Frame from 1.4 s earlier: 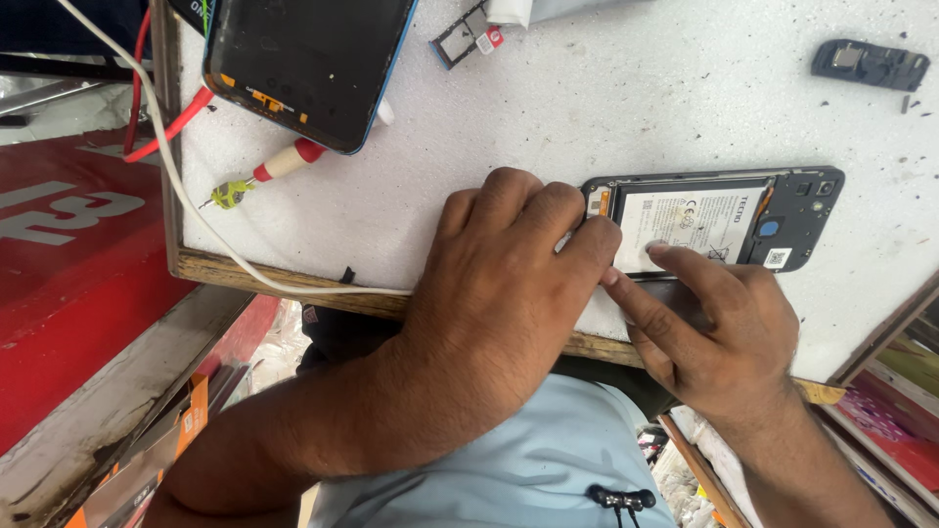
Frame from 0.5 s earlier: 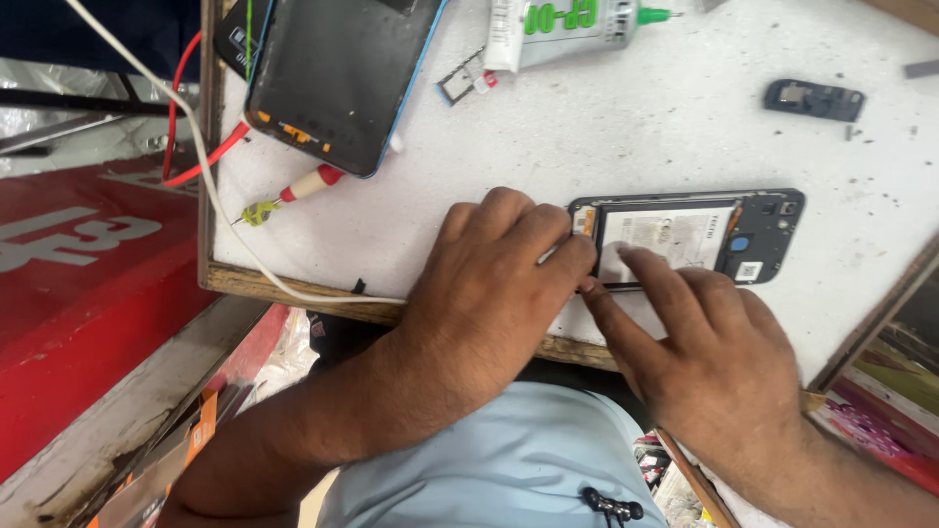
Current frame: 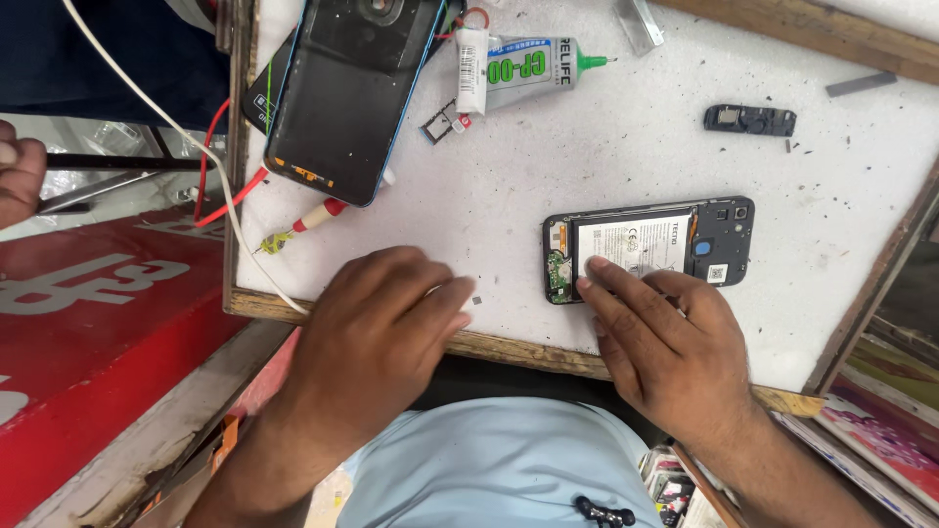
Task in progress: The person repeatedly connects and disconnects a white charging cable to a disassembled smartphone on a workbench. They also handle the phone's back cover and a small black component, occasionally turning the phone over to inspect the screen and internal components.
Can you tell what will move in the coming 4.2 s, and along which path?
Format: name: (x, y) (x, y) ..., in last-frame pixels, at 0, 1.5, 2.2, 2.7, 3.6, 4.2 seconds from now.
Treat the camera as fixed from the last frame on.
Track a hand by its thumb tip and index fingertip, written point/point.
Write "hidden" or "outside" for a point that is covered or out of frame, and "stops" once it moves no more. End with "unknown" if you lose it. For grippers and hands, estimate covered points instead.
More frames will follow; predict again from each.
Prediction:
disassembled black smartphone: (647, 251) (655, 253) (658, 253) (654, 255) (736, 295) (731, 300)
white charging cable: (229, 198) (232, 176) (235, 178) (236, 181) (184, 185) (185, 193)
left hand: (461, 327)/(465, 287) (514, 296)/(525, 260) (520, 287)/(528, 253) (559, 253)/(542, 223) (657, 357)/(644, 294) (684, 403)/(693, 358)
right hand: (599, 326)/(586, 284) (591, 317)/(563, 287) (577, 311)/(566, 288) (573, 314)/(576, 284) (697, 321)/(728, 315) (703, 323)/(736, 319)

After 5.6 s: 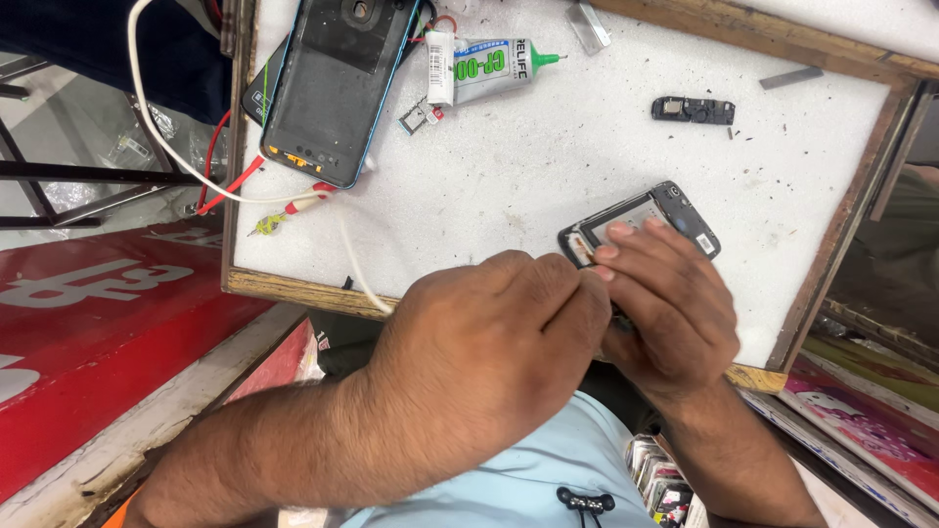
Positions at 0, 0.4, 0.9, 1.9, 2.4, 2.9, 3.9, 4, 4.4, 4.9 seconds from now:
disassembled black smartphone: (637, 246) (641, 253) (636, 259) (632, 230) (639, 248) (600, 214) (605, 198) stops
white charging cable: (198, 177) (192, 185) (158, 192) (195, 170) (181, 98) (237, 59) (303, 13) (302, 14) (301, 16) (312, 3)
left hand: (572, 346)/(579, 300) (585, 323)/(594, 274) (590, 321)/(604, 274) (590, 294)/(592, 250) (557, 305)/(574, 267) (505, 255)/(510, 214) (486, 234)/(504, 185) (484, 233)/(501, 184) (479, 233)/(495, 187) (494, 224)/(514, 175)
right hand: (577, 289)/(601, 274) (611, 267)/(632, 266) (613, 268)/(643, 263) (604, 248)/(619, 236) (567, 283)/(562, 211) (698, 204)/(716, 126) (726, 200)/(731, 122) (735, 199)/(735, 123) (745, 198)/(732, 126) (751, 198)/(737, 128)

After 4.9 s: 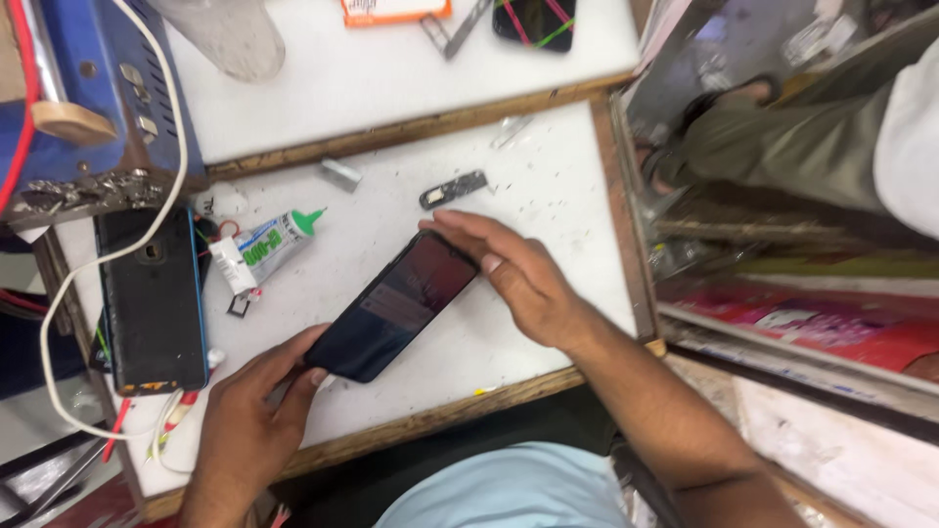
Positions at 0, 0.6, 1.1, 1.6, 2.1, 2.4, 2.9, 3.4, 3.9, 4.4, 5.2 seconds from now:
white charging cable: (51, 308) (31, 338) (46, 312) (26, 331) (39, 332) (33, 334) (33, 331) stops
right hand: (486, 258)/(445, 215) (495, 251)/(455, 205) (502, 254)/(464, 205) (496, 257)/(461, 212) (491, 281)/(457, 214) (496, 276)/(458, 213) (491, 278)/(457, 210) (488, 276)/(456, 209) stops

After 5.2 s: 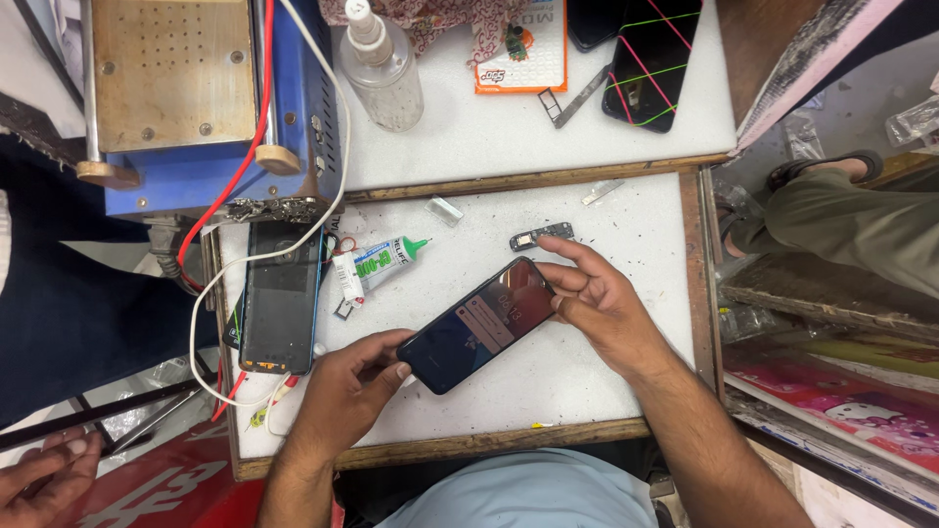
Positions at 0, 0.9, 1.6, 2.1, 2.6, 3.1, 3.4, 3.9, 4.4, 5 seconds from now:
white charging cable: (198, 299) (169, 323) (175, 315) (193, 302) (205, 291) (181, 302) (173, 316) (184, 306) (190, 299) (180, 309)
right hand: (559, 304)/(542, 241) (553, 304)/(534, 244) (556, 304)/(538, 243) (564, 301)/(544, 244) (569, 303)/(542, 245) (559, 303)/(534, 246) (556, 302)/(532, 247) (575, 287)/(556, 239) (571, 314)/(549, 255) (552, 306)/(529, 253)

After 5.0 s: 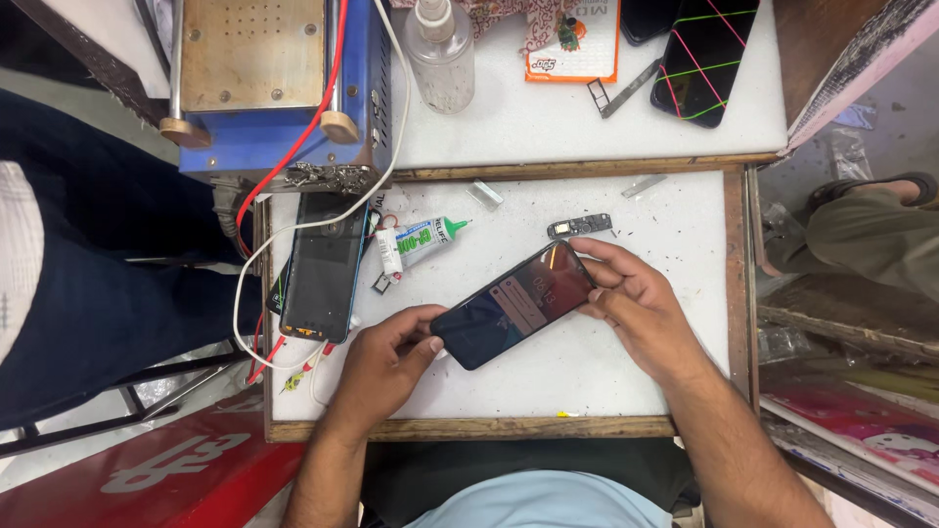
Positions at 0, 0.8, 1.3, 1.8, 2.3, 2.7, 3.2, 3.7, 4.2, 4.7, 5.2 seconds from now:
white charging cable: (244, 270) (236, 276) (240, 269) (235, 273) (227, 284) (237, 269) (247, 272) (259, 259) (262, 255) (253, 267) (249, 265)
right hand: (593, 299)/(573, 245) (595, 298)/(573, 244) (599, 297)/(577, 241) (587, 297)/(565, 245) (583, 301)/(561, 248) (591, 300)/(569, 248) (591, 297)/(569, 250) (603, 300)/(578, 245) (617, 275)/(583, 239) stops

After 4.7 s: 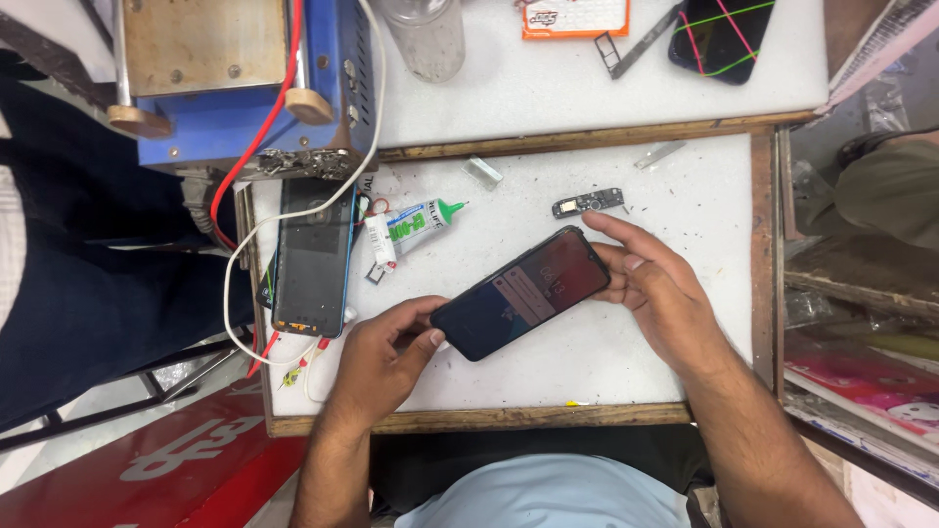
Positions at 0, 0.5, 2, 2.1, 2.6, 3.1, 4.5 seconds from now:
disassembled black smartphone: (519, 293) (520, 290) (515, 296) (515, 297) (510, 288) (565, 265) (553, 240)
white charging cable: (232, 260) (228, 258) (214, 269) (214, 268) (225, 260) (229, 260) (222, 256)
left hand: (443, 334)/(447, 300) (444, 338)/(448, 305) (438, 339)/(442, 306) (439, 339)/(443, 305) (441, 341)/(444, 305) (488, 330)/(493, 297) (485, 317)/(480, 274)
right hand: (630, 258)/(590, 218) (628, 257)/(590, 217) (621, 263)/(588, 223) (620, 264)/(589, 222) (521, 325)/(567, 233) (654, 268)/(705, 180) (553, 315)/(549, 247)

